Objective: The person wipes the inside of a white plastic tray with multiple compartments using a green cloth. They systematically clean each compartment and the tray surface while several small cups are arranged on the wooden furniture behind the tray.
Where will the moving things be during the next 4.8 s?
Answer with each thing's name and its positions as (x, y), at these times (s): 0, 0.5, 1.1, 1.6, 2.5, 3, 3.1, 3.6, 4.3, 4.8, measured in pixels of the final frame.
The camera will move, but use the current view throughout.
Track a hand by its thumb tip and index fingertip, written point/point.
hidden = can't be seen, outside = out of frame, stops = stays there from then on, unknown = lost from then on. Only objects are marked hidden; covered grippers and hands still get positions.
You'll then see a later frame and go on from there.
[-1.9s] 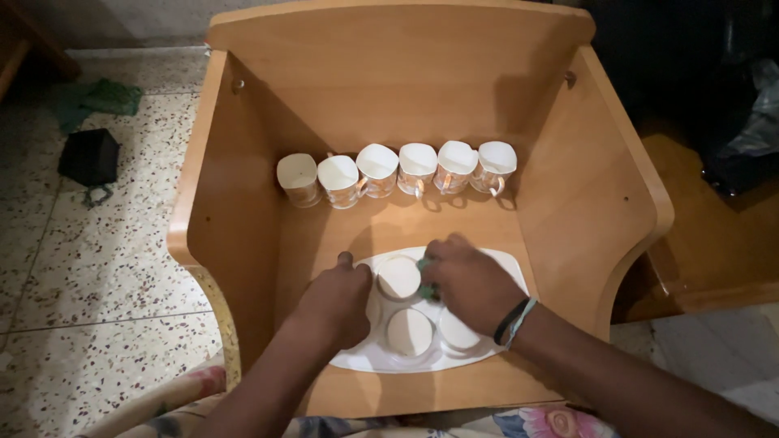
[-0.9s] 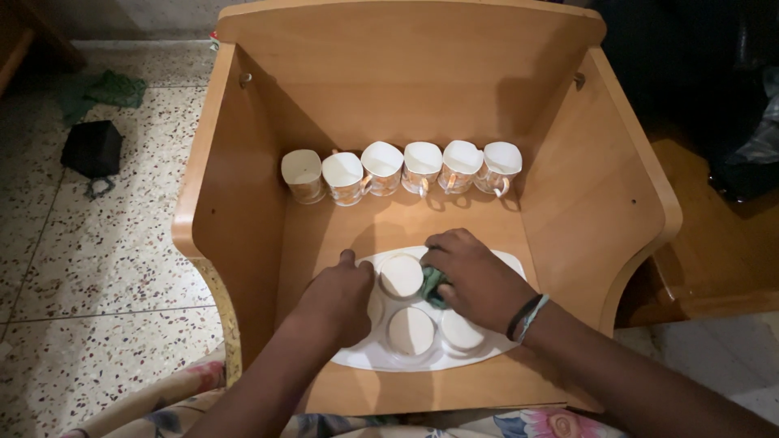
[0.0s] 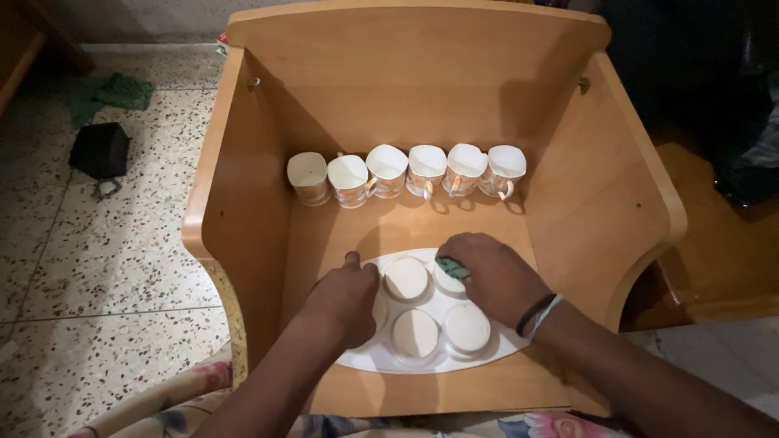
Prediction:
green cloth: (453, 268) (468, 263) (451, 307) (499, 289) (499, 280) (491, 313) (496, 300) (447, 352) (460, 328) (467, 342)
left hand: (355, 311)/(364, 284) (358, 310)/(363, 287) (357, 311)/(365, 283) (364, 311)/(369, 285) (362, 319)/(366, 287) (361, 314)/(366, 288) (362, 311)/(368, 288) (373, 318)/(369, 282) (367, 315)/(369, 285) (365, 316)/(366, 287)
right hand: (470, 272)/(445, 258) (478, 272)/(467, 254) (456, 319)/(447, 304) (511, 291)/(506, 286) (513, 283)/(500, 272) (504, 313)/(492, 292) (510, 303)/(498, 292) (462, 350)/(445, 339) (481, 329)/(462, 308) (485, 347)/(461, 325)

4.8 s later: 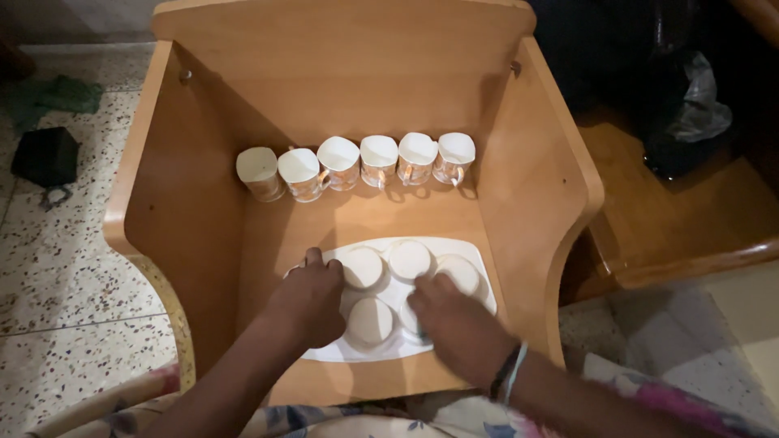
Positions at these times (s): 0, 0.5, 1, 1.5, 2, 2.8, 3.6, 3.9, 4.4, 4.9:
green cloth: (422, 328) (426, 344) (399, 341) (387, 277) (387, 288) (393, 287) (398, 303) (398, 261) (361, 263) (366, 265)
left hand: (325, 311)/(326, 283) (321, 311)/(326, 281) (328, 321)/(330, 280) (323, 312)/(349, 244) (322, 307)/(353, 245) (321, 308)/(354, 248) (323, 314)/(348, 247) (318, 315)/(320, 284) (321, 330)/(321, 287) (318, 328)/(322, 282)
right hand: (440, 332)/(416, 312) (446, 345)/(421, 326) (420, 346)/(390, 330) (408, 279)/(384, 265) (408, 286)/(387, 276) (407, 277)/(387, 267) (416, 296)/(395, 282) (412, 265)/(393, 253) (375, 298)/(346, 267) (377, 299)/(354, 265)

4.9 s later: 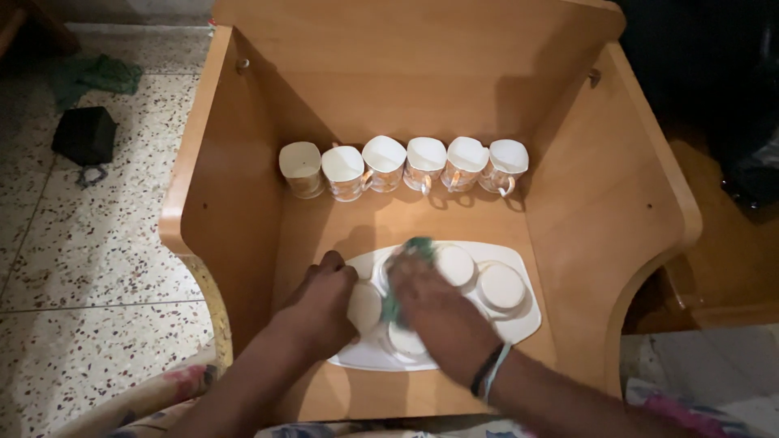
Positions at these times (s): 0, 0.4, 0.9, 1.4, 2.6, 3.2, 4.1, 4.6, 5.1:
green cloth: (405, 273) (414, 275) (395, 274) (369, 291) (378, 332) (406, 340) (412, 312) (405, 334) (400, 357)
left hand: (350, 335)/(356, 286) (352, 339)/(355, 292) (349, 338)/(354, 298) (326, 312)/(343, 244) (339, 295)/(340, 286) (338, 314)/(339, 289) (345, 318)/(368, 271) (352, 320)/(356, 302) (348, 318)/(353, 298)
right hand: (415, 310)/(392, 272) (422, 316)/(409, 273) (408, 309)/(388, 267) (386, 332)/(366, 293) (392, 334)/(371, 321) (427, 338)/(404, 318) (427, 343)/(400, 322) (424, 336)/(403, 322) (420, 351)/(396, 333)

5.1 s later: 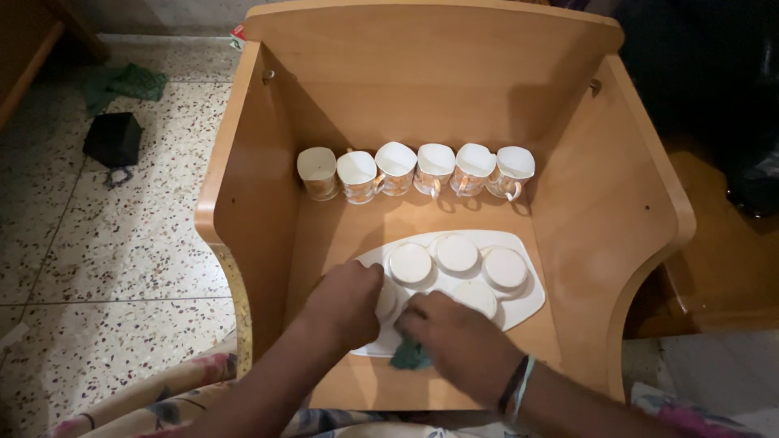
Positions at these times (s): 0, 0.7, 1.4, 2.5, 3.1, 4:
white plastic tray with six round compartments: (436, 293) (435, 292) (447, 289) (441, 303) (446, 319) (445, 319)
green cloth: (410, 350) (407, 357) (524, 230) (518, 245) (470, 285) (456, 287)
left hand: (361, 312)/(366, 294) (364, 311)/(373, 290) (392, 312)/(385, 279) (335, 235)/(370, 260) (355, 290)/(347, 272) (398, 375)/(414, 306)
right hand: (430, 345)/(407, 327) (424, 352)/(418, 337) (529, 213)/(520, 189) (522, 235)/(517, 225) (484, 279)/(469, 263) (473, 298)/(473, 296)

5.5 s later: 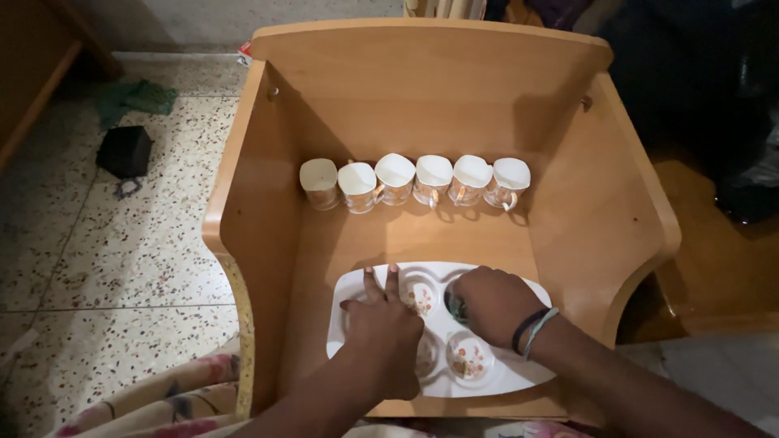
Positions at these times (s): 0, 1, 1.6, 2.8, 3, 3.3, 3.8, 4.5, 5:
green cloth: (455, 304) (458, 355) (417, 352) (420, 290) (406, 292) (409, 297) (408, 291) (414, 293) (431, 338)
left hand: (393, 383)/(393, 319) (411, 396)/(411, 308) (399, 392)/(398, 301) (391, 389)/(384, 279) (391, 390)/(379, 315) (393, 388)/(385, 332) (392, 389)/(379, 338) (392, 390)/(380, 322) (393, 391)/(378, 328)
right hand: (473, 307)/(461, 305) (464, 348)/(459, 345) (441, 358)/(419, 346) (430, 293)/(430, 269) (420, 306)/(418, 287) (408, 305)/(400, 286) (424, 295)/(416, 284) (429, 301)/(423, 276) (448, 343)/(443, 327)

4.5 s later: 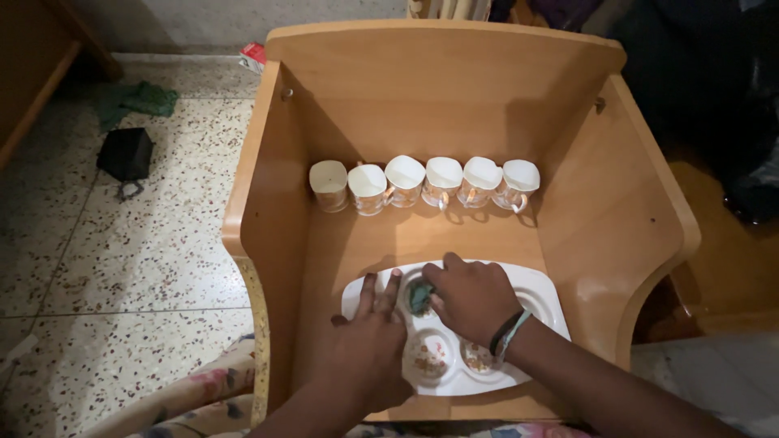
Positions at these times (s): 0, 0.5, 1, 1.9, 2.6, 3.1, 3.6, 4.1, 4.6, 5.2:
white plastic tray with six round compartments: (454, 327) (449, 325) (450, 323) (447, 328) (442, 312) (448, 308) (444, 304) (443, 296) (440, 299) (438, 301)
green cloth: (421, 296) (439, 341) (473, 340) (485, 370) (481, 351) (468, 350) (450, 345) (453, 341) (455, 350) (470, 349)
left hand: (401, 394)/(388, 325) (403, 395)/(386, 330) (403, 393)/(388, 309) (436, 380)/(413, 311) (416, 322)/(405, 284) (443, 395)/(458, 300) (419, 365)/(453, 294) (418, 368)/(450, 294) (418, 368)/(449, 296) (414, 386)/(447, 298)
right hand: (437, 303)/(430, 278) (456, 346)/(451, 329) (482, 347)/(475, 330) (504, 383)/(490, 367) (495, 356)/(486, 346) (470, 348)/(461, 335) (457, 353)/(451, 337) (458, 344)/(449, 329) (460, 350)/(454, 342) (480, 358)/(474, 343)

